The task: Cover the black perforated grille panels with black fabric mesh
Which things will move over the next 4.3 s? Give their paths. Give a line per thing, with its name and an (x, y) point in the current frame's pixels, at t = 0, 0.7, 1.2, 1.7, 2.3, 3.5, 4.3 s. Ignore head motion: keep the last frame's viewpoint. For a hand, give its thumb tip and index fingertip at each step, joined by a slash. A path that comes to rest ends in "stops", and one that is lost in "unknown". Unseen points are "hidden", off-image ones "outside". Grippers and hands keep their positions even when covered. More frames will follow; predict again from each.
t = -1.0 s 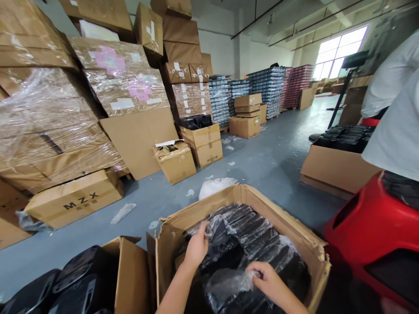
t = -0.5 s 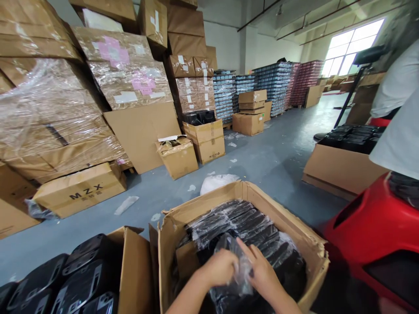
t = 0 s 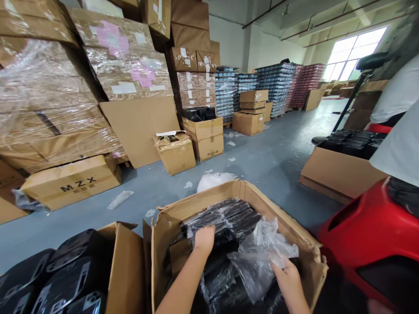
clear plastic bag: (262, 257) (261, 258) (264, 260) (249, 288) (253, 274) (250, 271) (223, 292)
clear plastic bag: hidden (216, 278) (216, 278) (218, 258) (215, 262) hidden (214, 247)
left hand: (209, 232)/(214, 233) (197, 266)/(204, 252) (197, 296)/(198, 288) (207, 231)/(203, 242) (189, 234)/(192, 242) unknown
right hand: (270, 261)/(267, 254) (272, 259)/(268, 254) (275, 257)/(272, 249) (242, 296)/(234, 274) (244, 286)/(239, 276) (241, 246)/(238, 247) (253, 291)/(251, 295)

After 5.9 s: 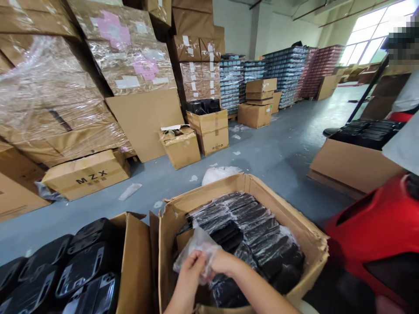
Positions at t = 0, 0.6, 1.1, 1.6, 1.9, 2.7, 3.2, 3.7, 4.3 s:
clear plastic bag: hidden hidden hidden (207, 279) (227, 244) (238, 254) (241, 238) (224, 247) (230, 226)
clear plastic bag: (197, 251) (183, 260) (176, 260) (178, 260) (178, 262) (180, 270) (183, 275) (199, 291) (196, 285)
left hand: (206, 252)/(203, 263) (171, 231)/(170, 234) (162, 233)/(164, 233) (166, 234)/(167, 232) (168, 234)/(169, 234) (176, 236)/(178, 235) (181, 237)/(184, 237) (208, 257)/(211, 258) (196, 229)/(201, 238)
right hand: (199, 255)/(199, 249) (208, 267)/(206, 267) (207, 279)/(205, 277) (218, 270)/(213, 270) (242, 239)/(235, 234) (246, 230)/(248, 235) (248, 206)/(249, 205) (232, 213)/(236, 211) (264, 199)/(264, 197)

